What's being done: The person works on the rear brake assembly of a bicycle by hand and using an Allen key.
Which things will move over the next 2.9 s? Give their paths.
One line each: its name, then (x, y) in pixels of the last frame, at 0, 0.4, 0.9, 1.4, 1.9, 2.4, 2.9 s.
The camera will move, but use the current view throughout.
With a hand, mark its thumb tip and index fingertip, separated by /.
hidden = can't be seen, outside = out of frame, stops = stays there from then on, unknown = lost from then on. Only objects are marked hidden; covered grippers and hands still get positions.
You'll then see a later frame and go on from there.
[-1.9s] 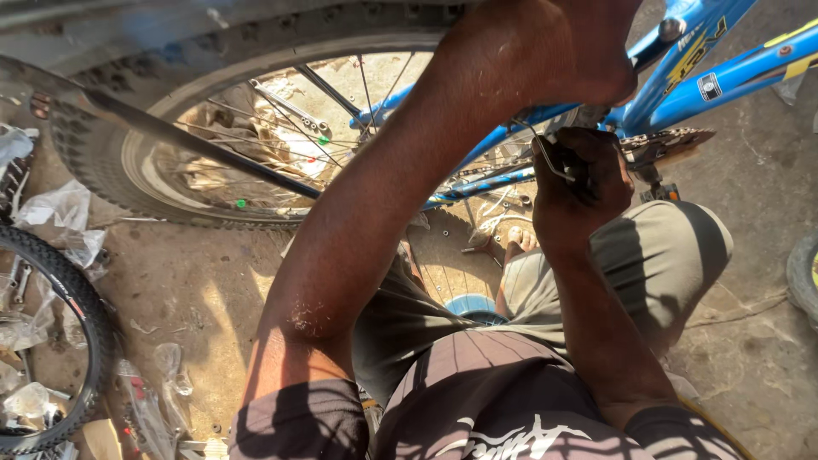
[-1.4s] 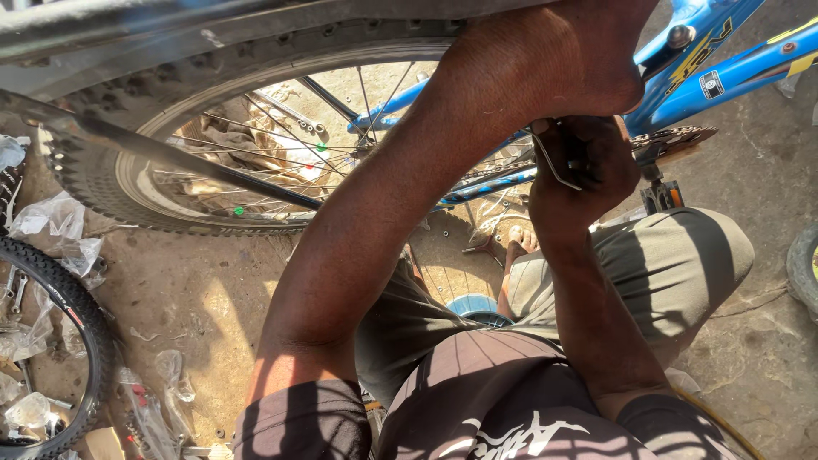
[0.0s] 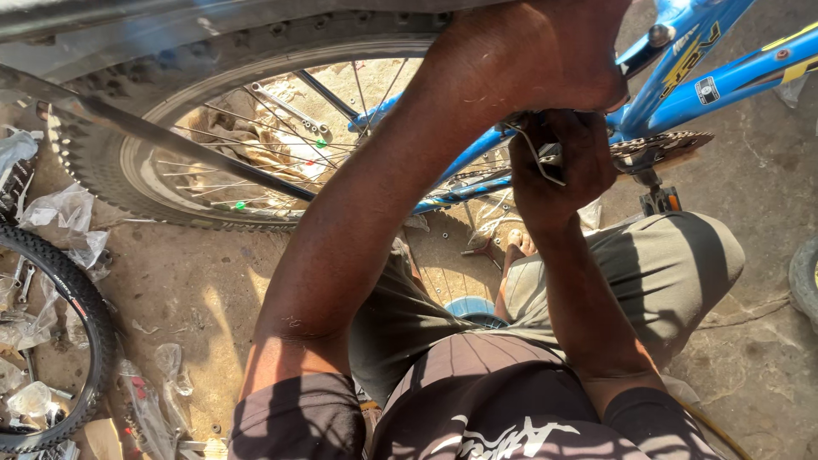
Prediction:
left hand: (605, 77)/(608, 9) (590, 78)/(572, 38) (592, 71)/(576, 38) (597, 78)/(578, 32) (592, 77)/(573, 30) stops

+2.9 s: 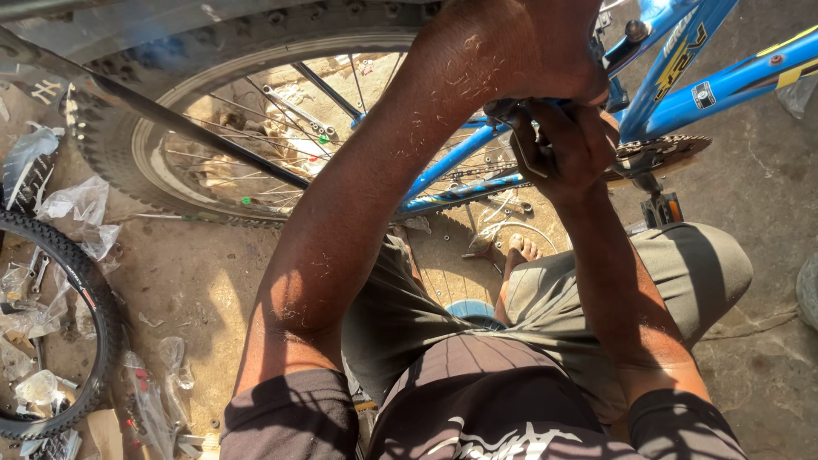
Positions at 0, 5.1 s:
red three-way Allen key: (539, 143) (568, 161)
right hand: (518, 109)/(534, 105) (561, 162)/(589, 156)

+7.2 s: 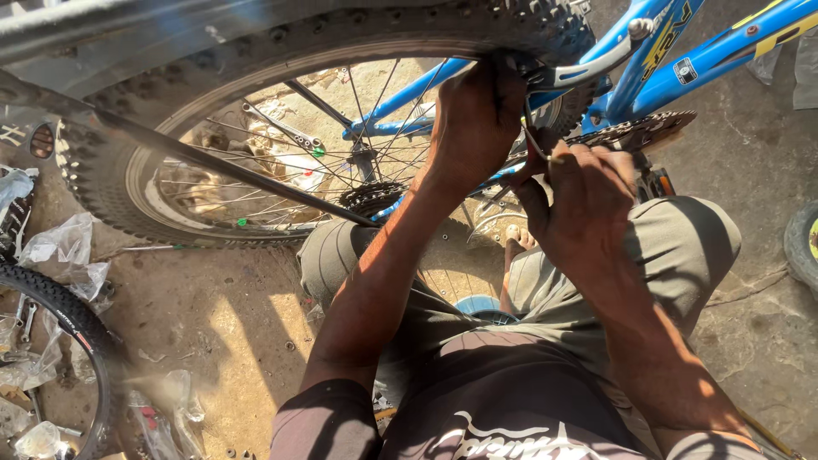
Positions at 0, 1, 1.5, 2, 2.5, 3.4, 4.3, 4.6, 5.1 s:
red three-way Allen key: (536, 156) (531, 154) (516, 207) (626, 99) (667, 84) (702, 24) (710, 21) (699, 24) (707, 13)
left hand: (513, 69)/(512, 77) (513, 63)/(510, 78) (488, 64)/(498, 79) (496, 101)/(497, 76) (237, 244)/(250, 235) (220, 209)/(238, 207) (280, 235)/(288, 235) (281, 225)/(291, 223) (185, 215)/(195, 201)
right hand: (514, 181)/(549, 154) (502, 168)/(519, 111) (512, 194)/(516, 160) (597, 90)/(603, 75) (661, 89)/(672, 40) (660, 65)/(668, 31) (664, 40)/outside (652, 74)/(675, 20) (667, 59)/(682, 0)

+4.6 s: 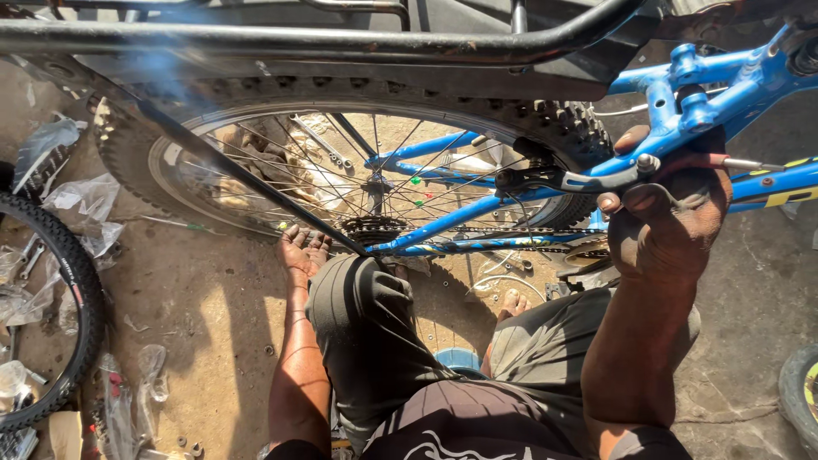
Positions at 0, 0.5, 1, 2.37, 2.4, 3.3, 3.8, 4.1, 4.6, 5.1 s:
red three-way Allen key: (684, 162) (693, 155) (693, 160) (689, 173) (690, 172) (660, 187) (560, 262) (546, 251) (538, 256) (530, 243)
blue bicycle: (543, 189) (551, 184) (547, 188) (545, 206) (545, 207) (547, 190) stops
left hand: (293, 229)/(302, 230) (211, 199)/(223, 189) (253, 202)/(257, 193) (200, 226)/(219, 167) (212, 230)/(233, 166) (526, 157)/(535, 155) (530, 153)/(539, 153) (531, 153)/(539, 156) (530, 156)/(541, 154) (532, 152)/(538, 162)
right hand: (636, 193)/(667, 153) (651, 183)/(676, 138) (645, 177)/(683, 130) (642, 183)/(657, 147) (647, 185)/(662, 147) (653, 183)/(658, 157) (547, 254)/(547, 227) (534, 250)/(530, 215) (535, 254)/(541, 216) (541, 250)/(516, 216)

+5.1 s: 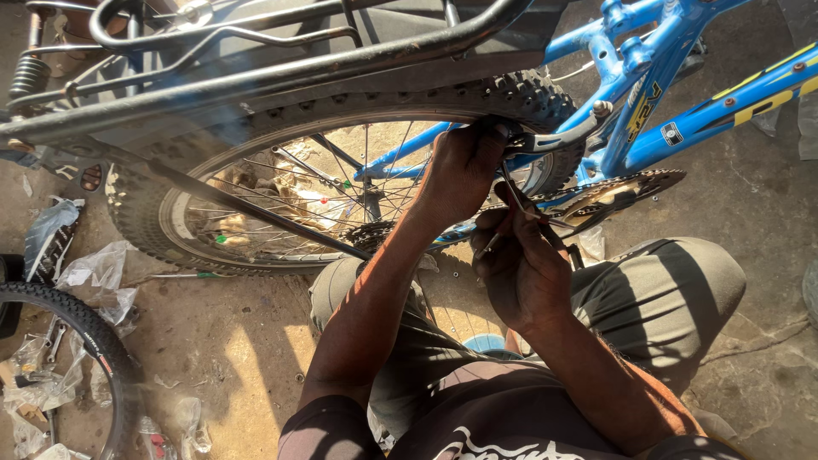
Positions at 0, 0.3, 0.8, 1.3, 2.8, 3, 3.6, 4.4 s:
red three-way Allen key: (520, 211) (519, 218) (517, 204) (523, 208) (518, 209) (515, 213) (519, 213) (547, 193)
right hand: (532, 214)/(501, 188) (522, 231)/(502, 196) (530, 214)/(508, 187) (513, 223)/(532, 202) (515, 225)/(524, 201) (512, 230)/(515, 219) (531, 239)/(513, 217) (541, 204)/(550, 188)

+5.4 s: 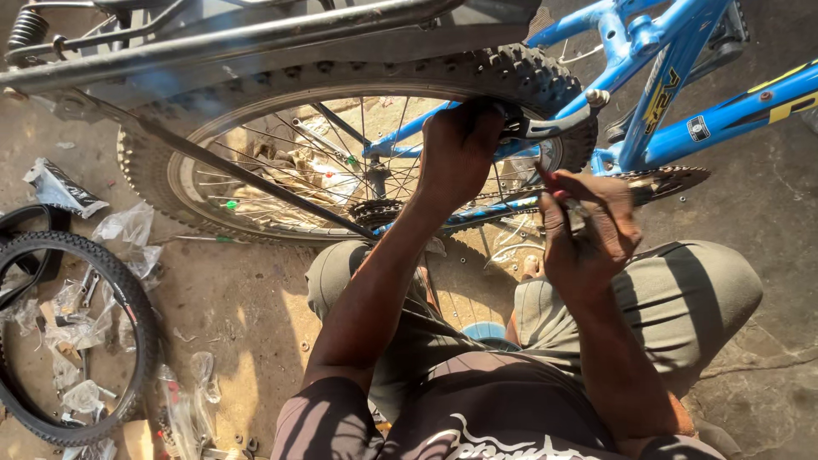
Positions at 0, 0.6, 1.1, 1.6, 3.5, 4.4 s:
red three-way Allen key: (557, 194) (528, 204) (522, 202) (526, 199) hidden (504, 261)
right hand: (549, 194)/(562, 180) (521, 211)/(537, 196) (516, 208)/(530, 196) (544, 204)/(535, 185) (465, 280)/(465, 278) (518, 252)/(504, 248)

